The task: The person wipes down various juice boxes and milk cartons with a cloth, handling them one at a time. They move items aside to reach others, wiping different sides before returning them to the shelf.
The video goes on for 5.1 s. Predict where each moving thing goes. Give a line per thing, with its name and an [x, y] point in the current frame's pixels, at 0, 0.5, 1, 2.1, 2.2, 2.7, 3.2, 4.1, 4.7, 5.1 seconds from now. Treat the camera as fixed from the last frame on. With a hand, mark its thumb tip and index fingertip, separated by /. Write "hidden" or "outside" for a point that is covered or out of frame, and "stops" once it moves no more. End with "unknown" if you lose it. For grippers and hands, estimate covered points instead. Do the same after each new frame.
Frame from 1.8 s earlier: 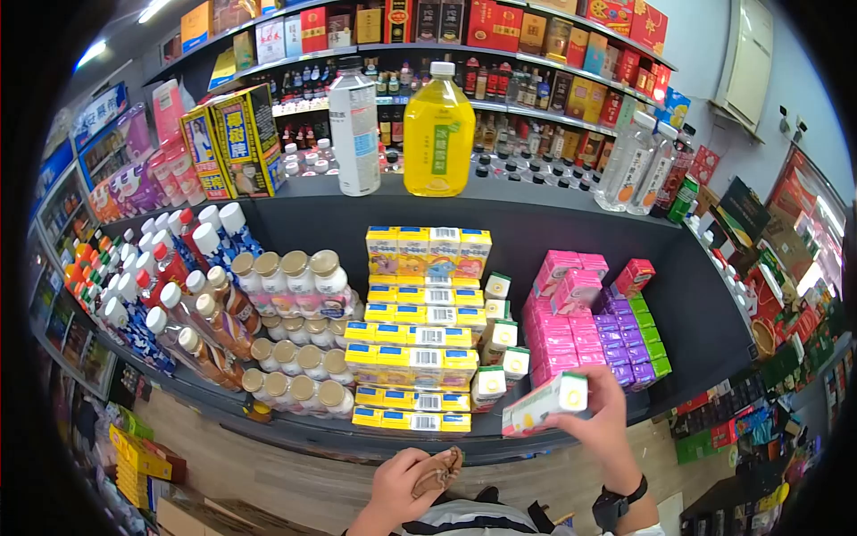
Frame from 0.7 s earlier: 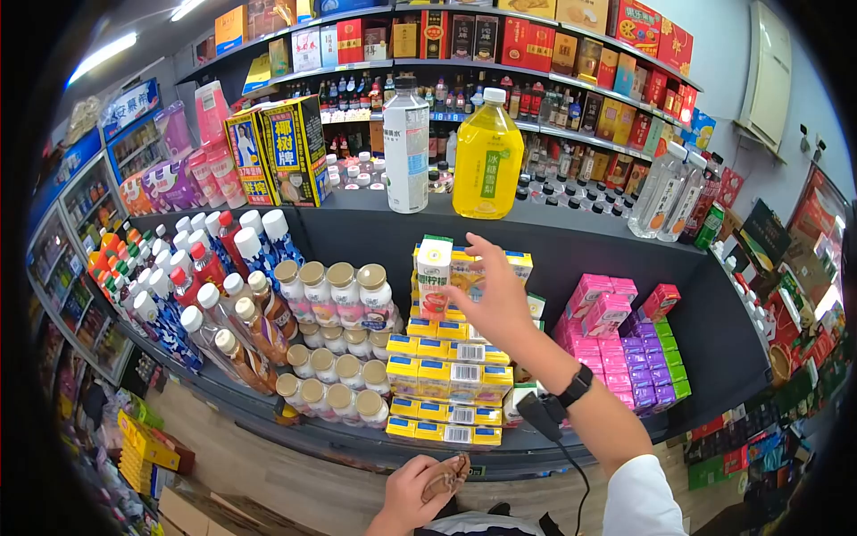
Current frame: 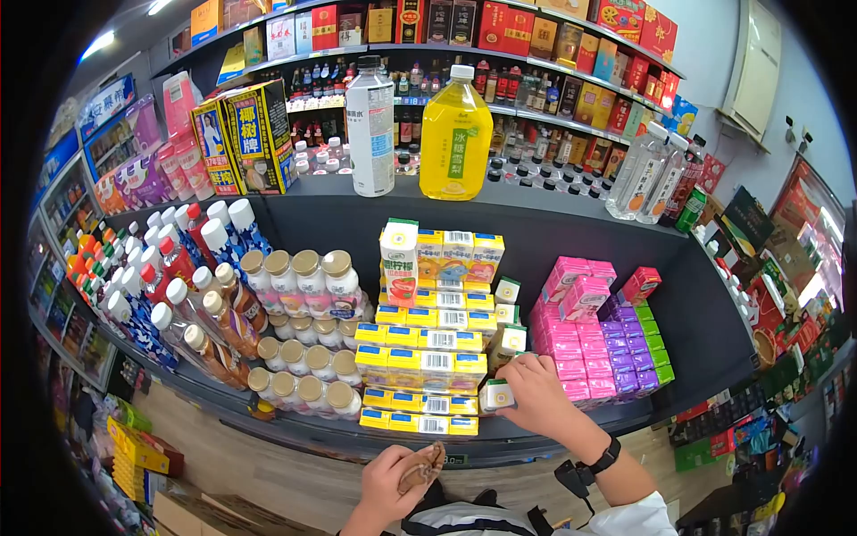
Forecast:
brown plaid cloth: [422, 469] [408, 476] [405, 478] [425, 469] [427, 470] [432, 470] [427, 471] [456, 455] [520, 466] [525, 459]
white and green juice carton: [520, 367] [475, 285] [433, 262] stops
white and green juice carton: [495, 397] [495, 397] [495, 397] [600, 343] [608, 336] [602, 332] stops
white and green juice carton: [508, 346] [508, 346] [508, 346] [508, 346] [508, 346] [508, 346] [516, 351] [631, 355] stops
white and green juice carton: [506, 316] [506, 316] [506, 316] [506, 316] [506, 316] [506, 316] [506, 316] [506, 316] [509, 319] [628, 314]
left hand: [429, 481]/[427, 454] [417, 491]/[412, 461] [412, 490]/[408, 463] [429, 483]/[426, 461] [432, 484]/[428, 460] [438, 485]/[433, 460] [434, 485]/[428, 464] [461, 468]/[461, 439] [529, 469]/[520, 455] [530, 463]/[524, 450]
right hand: [502, 410]/[501, 378] [485, 299]/[491, 244] [448, 266]/[453, 225] [624, 330]/[628, 319] [632, 325]/[632, 319] [627, 326]/[638, 320] [512, 354]/[536, 327] [656, 350]/[665, 345] [518, 328]/[519, 314] [649, 319]/[662, 305]

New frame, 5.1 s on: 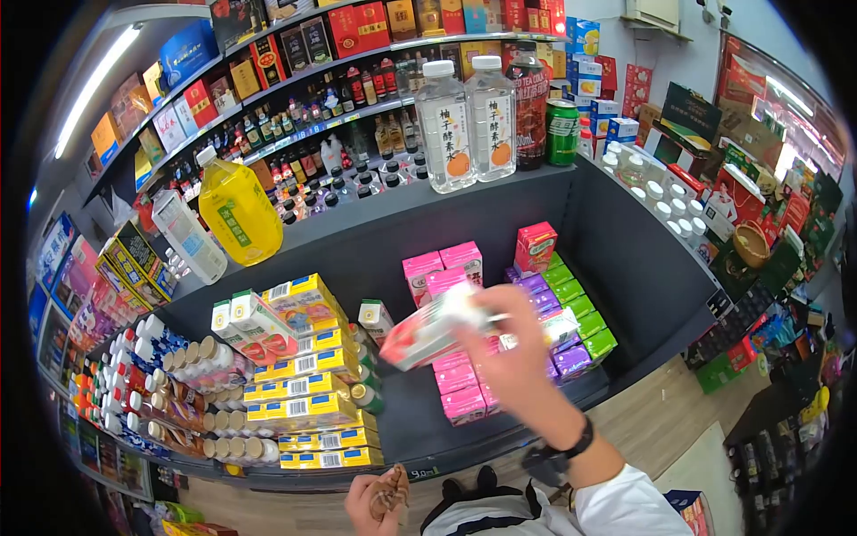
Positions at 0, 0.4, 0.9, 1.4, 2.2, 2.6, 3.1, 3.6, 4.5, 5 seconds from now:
brown plaid cloth: [388, 492] [403, 490] [402, 486] [356, 498] [337, 484] [343, 489] [351, 490] [343, 491] [360, 462] [400, 398]
white and green juice carton: [435, 326] [577, 280] [559, 294] stops
white and green juice carton: [376, 322] [376, 322] [376, 322] [370, 321] [478, 382] [514, 374] stops
left hand: [394, 495]/[387, 482] [408, 491]/[401, 477] [410, 498]/[399, 478] [362, 500]/[355, 486] [342, 493]/[336, 475] [348, 496]/[343, 479] [356, 498]/[348, 479] [350, 502]/[343, 479] [364, 480]/[368, 444] [331, 472]/[332, 463]
right hand: [461, 328]/[478, 302] [605, 263]/[604, 263] [590, 274]/[598, 271] [373, 332]/[368, 305] [502, 384]/[523, 362] [542, 379]/[558, 360] [542, 380]/[559, 358] [488, 397]/[546, 361] [362, 499]/[369, 453] [407, 425]/[406, 395]

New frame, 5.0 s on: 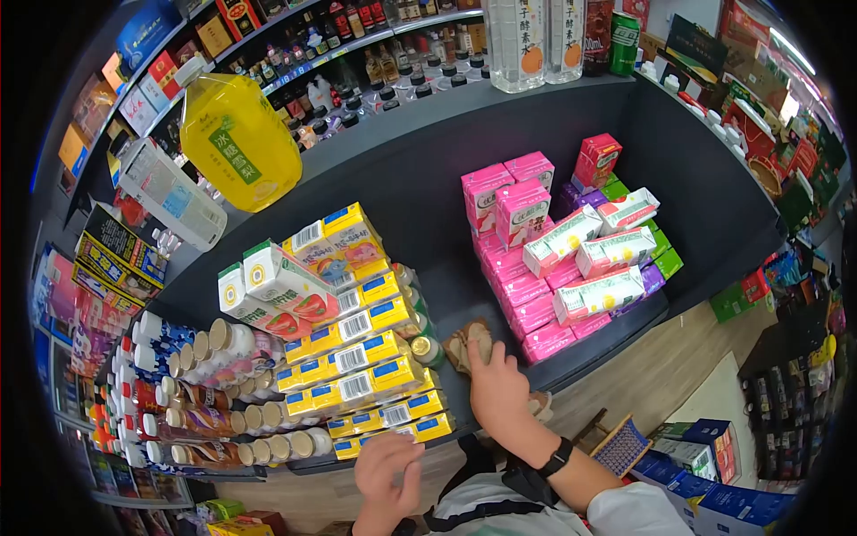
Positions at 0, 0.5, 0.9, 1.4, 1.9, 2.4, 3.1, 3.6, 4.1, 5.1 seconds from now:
brown plaid cloth: [469, 346] [440, 280] [441, 273] [441, 270] [459, 262] [448, 277] [442, 270] [437, 268] [462, 347] [462, 384]
left hand: [419, 462]/[418, 451] [403, 444]/[397, 427] stops
right hand: [480, 377]/[476, 342] [439, 299]/[426, 277] [434, 290]/[429, 277] [435, 285]/[434, 271] [451, 268]/[458, 260] [444, 291]/[442, 280] [436, 277]/[442, 273] [429, 285]/[424, 278] [462, 361]/[457, 344] [469, 408]/[458, 385]

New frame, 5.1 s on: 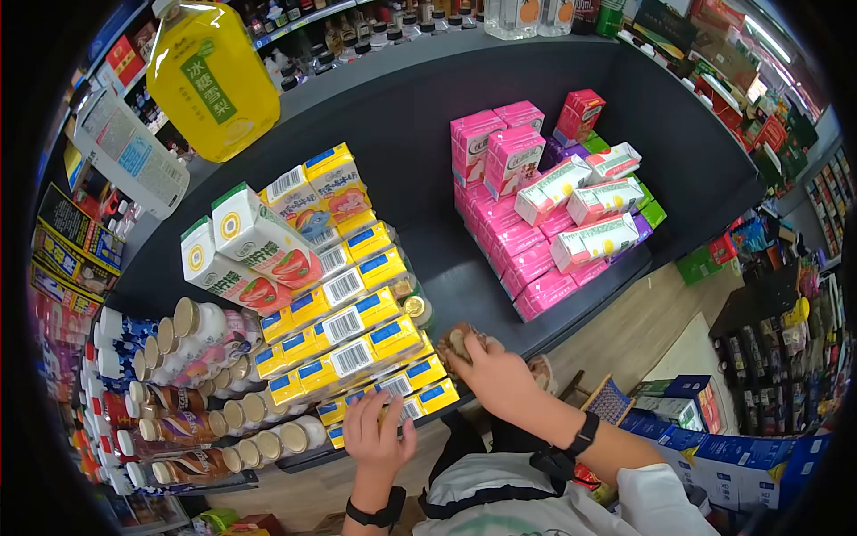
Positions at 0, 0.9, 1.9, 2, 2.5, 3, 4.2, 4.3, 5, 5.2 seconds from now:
brown plaid cloth: [462, 346] [490, 362] [419, 231] [418, 228] [469, 264] [464, 265] [498, 378] [511, 401] [475, 449] [458, 451]
left hand: [404, 418]/[397, 401] [421, 416]/[396, 402] [422, 416]/[396, 400] [424, 415]/[396, 401] [424, 413]/[398, 401] [425, 414]/[398, 400] [424, 420]/[399, 405] [424, 431]/[398, 420] [496, 459]/[438, 428] [477, 458]/[429, 444]
right hand: [472, 371]/[457, 348] [507, 387]/[493, 366] [416, 245]/[407, 237] [415, 242]/[407, 235] [413, 244]/[413, 240] [415, 247]/[414, 240] [504, 390]/[489, 374] [517, 406]/[500, 386] [509, 456]/[467, 419] [498, 440]/[466, 400]

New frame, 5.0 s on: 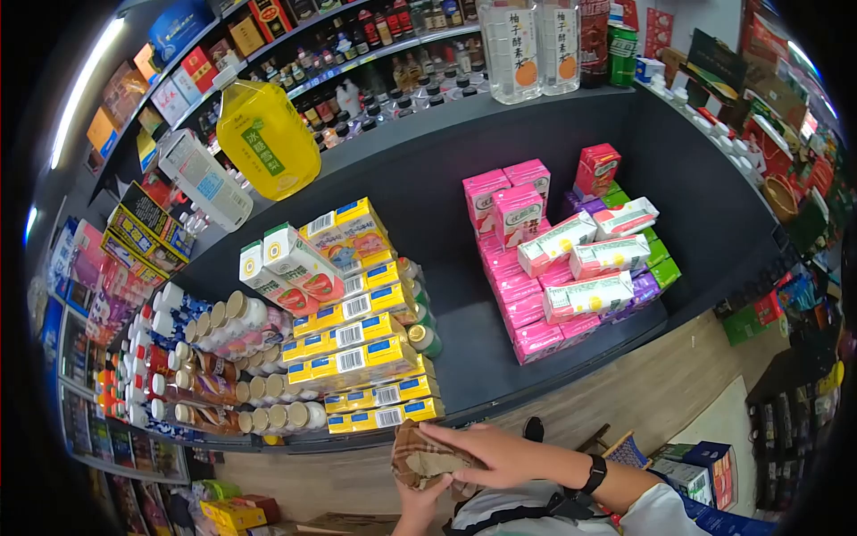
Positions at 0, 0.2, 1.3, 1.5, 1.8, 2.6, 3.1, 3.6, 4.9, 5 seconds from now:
brown plaid cloth: [431, 458] [423, 459] [502, 437] [499, 425] [490, 417] [456, 404] [403, 373] [409, 371] [430, 380] [442, 389]
white and green juice carton: [588, 296] [588, 296] [588, 296] [588, 296] [588, 296] [545, 371] [432, 403] [462, 413] [493, 405] [502, 409]
left hand: [449, 474]/[412, 436] [436, 469]/[401, 447] [410, 465]/[403, 447] [466, 436]/[468, 404] [469, 417]/[497, 387] [391, 403]/[425, 344] [391, 404]/[426, 378] [387, 399]/[419, 365] [393, 388]/[442, 364] [395, 390]/[449, 370]
right hand: [455, 471]/[425, 429] [454, 457]/[431, 414] [517, 445]/[476, 408] [531, 433]/[495, 404] [514, 417]/[529, 413] [538, 417]/[548, 335] [432, 444]/[425, 372] [457, 421]/[455, 361] [443, 429]/[466, 377] [471, 428]/[480, 384]

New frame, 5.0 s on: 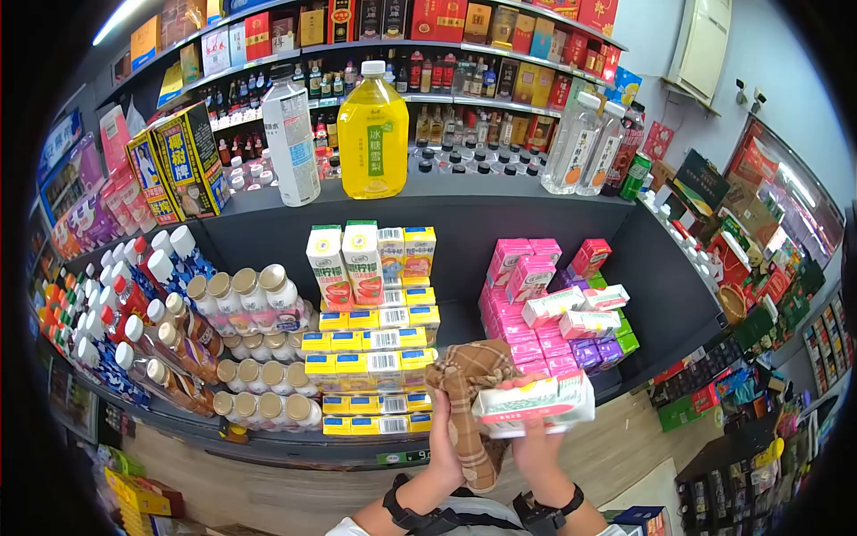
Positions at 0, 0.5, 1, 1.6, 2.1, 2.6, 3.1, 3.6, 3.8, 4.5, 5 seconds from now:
brown plaid cloth: [471, 395] [481, 393] [495, 425] [410, 433] [387, 441] [393, 441] [388, 438] [388, 435] [395, 435] [453, 428] [514, 410]
white and green juice carton: [589, 324] [589, 324] [589, 324] [589, 324] [589, 324] [589, 324] [589, 324] [589, 324] [589, 324] [590, 326] [601, 384]
white and green juice carton: [536, 405] [539, 415] [540, 454] [494, 364] [464, 352] [459, 348] [463, 307] [460, 298] stops
left hand: [433, 391]/[475, 382] [445, 386]/[491, 375] [489, 438]/[488, 413] [382, 442]/[390, 418] [361, 450]/[371, 431] [365, 452]/[373, 430] [362, 450]/[368, 427] [361, 448]/[362, 425] [361, 450]/[365, 428] [423, 435]/[424, 416] [474, 417]/[500, 386]
right hand: [528, 409]/[525, 383] [547, 400]/[525, 392] [516, 453]/[509, 433] [498, 383]/[512, 346] [467, 360]/[468, 325] [462, 357]/[458, 322] [479, 301]/[467, 281] [473, 293]/[467, 272] [477, 303]/[488, 285] [607, 343]/[618, 315] [602, 390]/[605, 348]

